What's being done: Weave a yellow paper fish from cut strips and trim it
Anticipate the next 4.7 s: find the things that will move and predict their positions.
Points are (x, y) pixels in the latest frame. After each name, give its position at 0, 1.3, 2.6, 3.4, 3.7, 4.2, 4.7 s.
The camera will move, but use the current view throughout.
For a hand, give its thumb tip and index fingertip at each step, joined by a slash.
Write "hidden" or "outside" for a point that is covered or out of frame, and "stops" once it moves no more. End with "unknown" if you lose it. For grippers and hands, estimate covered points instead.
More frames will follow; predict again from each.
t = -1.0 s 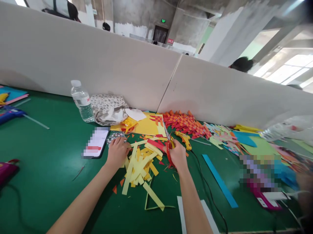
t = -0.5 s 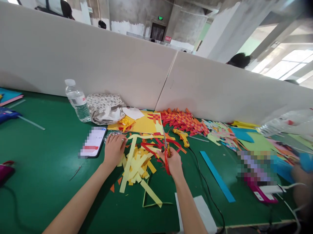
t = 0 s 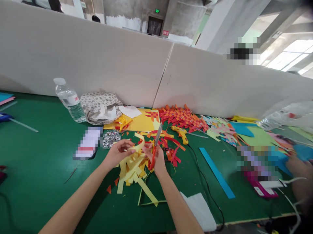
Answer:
red and yellow handled scissors: (156, 144) (163, 148) (159, 146) stops
pale yellow paper strip: (139, 144) (137, 150) (146, 150) stops
left hand: (135, 150)/(133, 147) (139, 155)/(138, 158) (141, 160)/(137, 155) (141, 161)/(135, 153) (141, 157)/(134, 153) (141, 160)/(134, 153) (141, 161)/(134, 154)
right hand: (143, 149)/(149, 149) (150, 149)/(156, 151) (145, 152)/(154, 151) stops

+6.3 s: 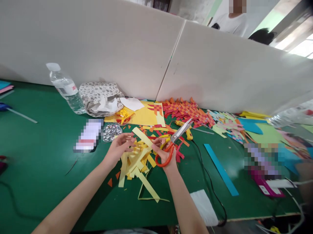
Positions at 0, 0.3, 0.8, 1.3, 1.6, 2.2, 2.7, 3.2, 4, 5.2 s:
red and yellow handled scissors: (172, 140) (162, 144) stops
pale yellow paper strip: (144, 138) (136, 143) (136, 144) (137, 142) (138, 142) (138, 142) (139, 141) (139, 141) (139, 142) (139, 146)
left hand: (136, 140)/(134, 136) (141, 147)/(140, 147) (140, 145)/(139, 148) (141, 146)/(138, 149) (141, 146)/(137, 148) (134, 139)/(132, 141) (132, 137)/(131, 138) (133, 139)/(131, 137) (133, 139)/(130, 136) (135, 142)/(132, 138)
right hand: (153, 146)/(162, 145) (145, 150)/(154, 148) (144, 149)/(154, 148) (145, 148)/(154, 147) (145, 148)/(154, 148) (145, 149)/(155, 147) (148, 147)/(157, 146) (147, 147)/(157, 146) stops

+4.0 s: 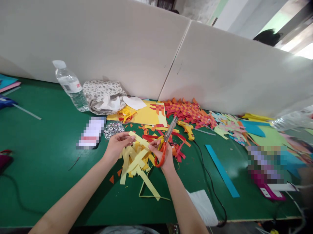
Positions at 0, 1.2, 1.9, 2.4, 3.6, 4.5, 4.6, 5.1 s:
red and yellow handled scissors: (166, 141) (165, 141) (161, 143) (155, 145) (147, 149) stops
left hand: (135, 137)/(133, 135) (137, 140)/(134, 136) (142, 145)/(138, 142) (138, 139)/(135, 140) (136, 138)/(134, 139) (138, 140)/(135, 140) (139, 142)/(137, 142) (141, 143)/(137, 144)
right hand: (149, 146)/(158, 145) (150, 148)/(157, 146) (145, 149)/(155, 147) (146, 151)/(152, 148) (142, 155)/(152, 154) (141, 155)/(151, 154) (141, 155)/(151, 153) (142, 155)/(152, 155)

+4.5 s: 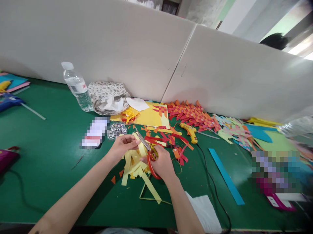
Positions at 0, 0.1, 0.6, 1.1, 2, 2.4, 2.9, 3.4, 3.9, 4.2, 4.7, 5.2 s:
red and yellow handled scissors: (149, 150) (149, 150) (149, 149) (160, 146) (162, 145) (166, 144) (167, 144) (171, 141) (176, 141) (167, 141) (164, 142) (161, 143)
pale yellow paper strip: (140, 146) (140, 146) (142, 147) (141, 146) (146, 159) (145, 158) (143, 156) (139, 152) hidden hidden hidden hidden
red paper strip: hidden hidden hidden hidden (154, 139) (154, 139) (154, 139) (154, 139) (163, 133) (145, 137) stops
left hand: (140, 141)/(138, 142) (142, 143)/(139, 143) (143, 145)/(140, 146) (141, 141)/(138, 142) (149, 156)/(145, 153) (147, 153)/(143, 151) (146, 150)/(141, 150) (137, 146)/(139, 137) (145, 154)/(145, 146) (135, 149)/(141, 143) (135, 146)/(139, 142) (144, 154)/(145, 141)
right hand: (143, 157)/(153, 156) (143, 157)/(153, 155) (144, 156)/(154, 157) (148, 150)/(155, 152) (147, 152)/(155, 150) (152, 146)/(159, 147) (154, 146)/(161, 147) (164, 145)/(166, 142) (165, 142)/(169, 143) (163, 145)/(165, 143) (161, 148)/(164, 146) (159, 150)/(162, 148)

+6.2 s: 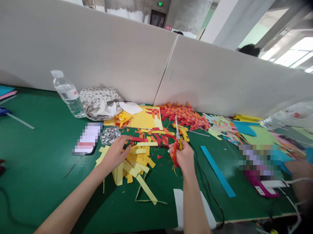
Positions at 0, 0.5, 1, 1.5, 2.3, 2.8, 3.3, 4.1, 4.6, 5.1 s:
red and yellow handled scissors: (178, 140) (176, 134) (177, 137) (183, 138) (187, 135) (168, 138) (167, 139) (171, 138) stops
long golden yellow paper strip: hidden hidden hidden hidden hidden hidden (146, 133) (148, 130) (135, 132) (126, 146)
yellow glue gun: (183, 132) (183, 132) (183, 132) (183, 132) (179, 130) (169, 133) stops
left hand: (130, 144)/(133, 141) (109, 166)/(106, 154) (115, 168)/(115, 154) (119, 170)/(118, 157) (123, 168)/(122, 159) (122, 168)/(121, 159) (125, 159)/(127, 151) (143, 130)/(142, 133) (134, 130)/(134, 130) (121, 145)/(123, 140)
right hand: (171, 144)/(173, 144) (176, 138)/(177, 139) (178, 143)/(179, 140) (183, 142)/(185, 140) (188, 139)/(189, 138) (170, 142)/(173, 139) (170, 142)/(172, 139) (172, 142)/(174, 141) (174, 142)/(175, 141) (171, 141)/(175, 140)

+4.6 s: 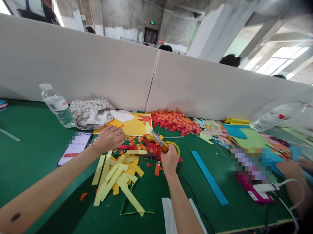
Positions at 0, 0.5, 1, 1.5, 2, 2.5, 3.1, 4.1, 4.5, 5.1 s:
red and yellow handled scissors: (162, 144) (162, 144) (139, 152) (138, 154) (139, 154) (140, 156) stops
long golden yellow paper strip: (122, 139) (112, 154) (120, 184) (124, 182) (126, 175) (124, 158) (127, 166) (124, 173) stops
left hand: (122, 137)/(123, 138) (108, 154)/(110, 149) (119, 153)/(120, 150) (122, 165)/(120, 148) (125, 171)/(127, 171) (125, 163)/(120, 160) (128, 172)/(124, 164) (127, 167)/(126, 169) (127, 167)/(125, 171) (127, 168)/(124, 172)
right hand: (164, 148)/(166, 147) (161, 148)/(165, 146) (127, 162)/(134, 154) (125, 165)/(135, 160) (125, 166)/(135, 162) (124, 166)/(135, 161) (125, 166)/(137, 159) (126, 165)/(137, 160) stops

